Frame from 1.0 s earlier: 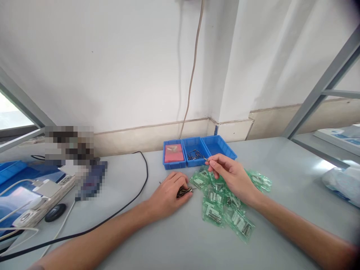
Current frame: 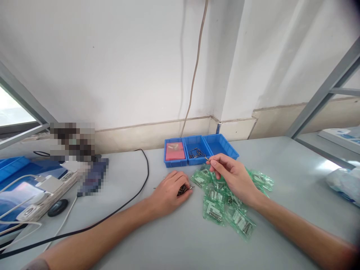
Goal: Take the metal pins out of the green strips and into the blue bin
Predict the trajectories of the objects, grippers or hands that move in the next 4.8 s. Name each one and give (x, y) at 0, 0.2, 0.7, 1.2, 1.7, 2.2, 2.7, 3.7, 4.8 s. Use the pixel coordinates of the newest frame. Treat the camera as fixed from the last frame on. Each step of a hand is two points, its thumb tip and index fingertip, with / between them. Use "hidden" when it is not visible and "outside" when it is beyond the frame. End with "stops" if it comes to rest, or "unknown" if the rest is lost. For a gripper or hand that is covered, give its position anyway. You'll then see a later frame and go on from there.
left hand: (191, 190)/(188, 191) (189, 189)/(192, 188) (190, 189)/(196, 189) (190, 189)/(189, 180) (190, 188)/(188, 183) (190, 188)/(191, 185) (190, 189)/(191, 189) (190, 187)/(185, 194) (189, 188)/(179, 200)

